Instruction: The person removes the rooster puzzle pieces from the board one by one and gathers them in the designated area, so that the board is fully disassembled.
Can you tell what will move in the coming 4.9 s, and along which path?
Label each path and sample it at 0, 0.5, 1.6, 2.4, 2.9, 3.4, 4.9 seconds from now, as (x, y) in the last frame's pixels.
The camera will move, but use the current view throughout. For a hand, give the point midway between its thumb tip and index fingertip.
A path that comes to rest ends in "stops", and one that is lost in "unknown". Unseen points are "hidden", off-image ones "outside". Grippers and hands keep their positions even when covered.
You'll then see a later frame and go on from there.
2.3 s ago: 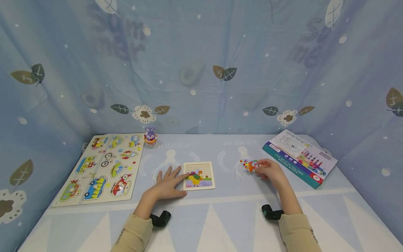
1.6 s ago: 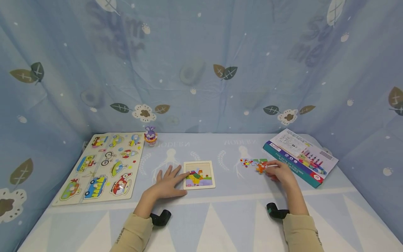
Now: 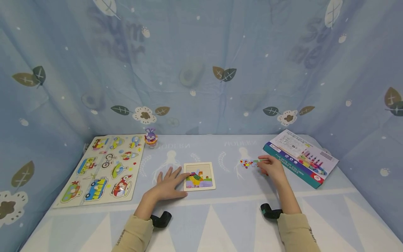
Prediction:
green and yellow puzzle piece: (197, 176) (197, 176) (197, 176) (197, 176) (197, 176) (198, 176) (229, 171)
right hand: (257, 160) (239, 158) (217, 160) (201, 169) (196, 176) (197, 173) (229, 164)

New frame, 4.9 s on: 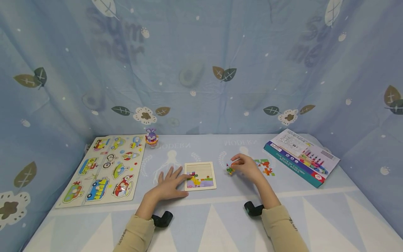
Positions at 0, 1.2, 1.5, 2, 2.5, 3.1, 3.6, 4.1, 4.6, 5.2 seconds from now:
green and yellow puzzle piece: (230, 170) (253, 170) (258, 174) stops
right hand: (230, 164) (253, 165) (258, 169) (259, 171) (258, 163) (236, 158) (219, 161) (206, 163) (199, 167) (193, 172)

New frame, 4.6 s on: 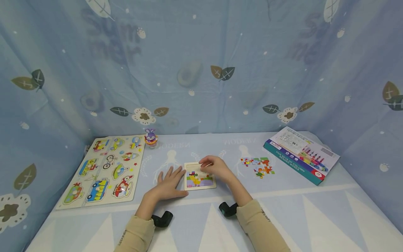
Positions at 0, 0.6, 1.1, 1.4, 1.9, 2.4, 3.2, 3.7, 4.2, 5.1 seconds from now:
dark purple and yellow puzzle piece: (192, 174) (192, 174) (192, 174) (192, 174) (192, 173) (192, 173) (216, 168) (235, 169) (248, 172) (249, 173)
right hand: (198, 167) (192, 171) (190, 176) (190, 176) (191, 174) (191, 174) (217, 166) (237, 165) (248, 170) (249, 167)

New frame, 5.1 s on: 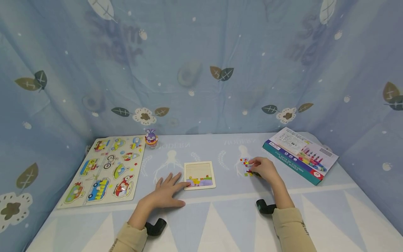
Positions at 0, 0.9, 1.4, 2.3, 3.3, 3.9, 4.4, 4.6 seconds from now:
lavender and green corner puzzle piece: (207, 181) (207, 181) (207, 181) (207, 181) (231, 174) (248, 172) (265, 175) (268, 177)
left hand: (185, 194) (193, 198) unknown
right hand: (248, 167) (223, 167) (210, 173) (207, 178) (231, 169) (248, 167) (263, 169) (268, 172)

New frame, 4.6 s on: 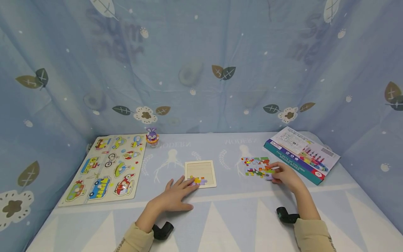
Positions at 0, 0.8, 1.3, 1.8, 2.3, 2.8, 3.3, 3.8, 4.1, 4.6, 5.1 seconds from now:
yellow and lavender puzzle piece: (200, 181) (200, 181) (200, 181) (200, 181) (200, 181) (200, 181) (200, 181) (198, 181) (199, 180) (211, 175) (226, 172)
right hand: (269, 172) (274, 175) (260, 166) (239, 164) (216, 166) (205, 174) (200, 184) (201, 181) (201, 179) (213, 174) (229, 171)

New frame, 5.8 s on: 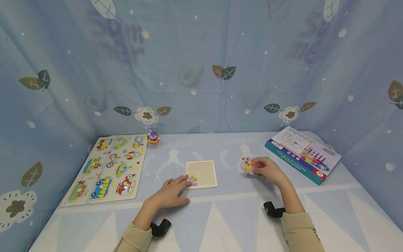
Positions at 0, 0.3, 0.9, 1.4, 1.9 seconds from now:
yellow and lavender puzzle piece: (247, 170) (254, 173) (262, 180) (261, 180) hidden
right hand: (250, 168) (257, 171) (264, 179) (254, 167) (227, 164)

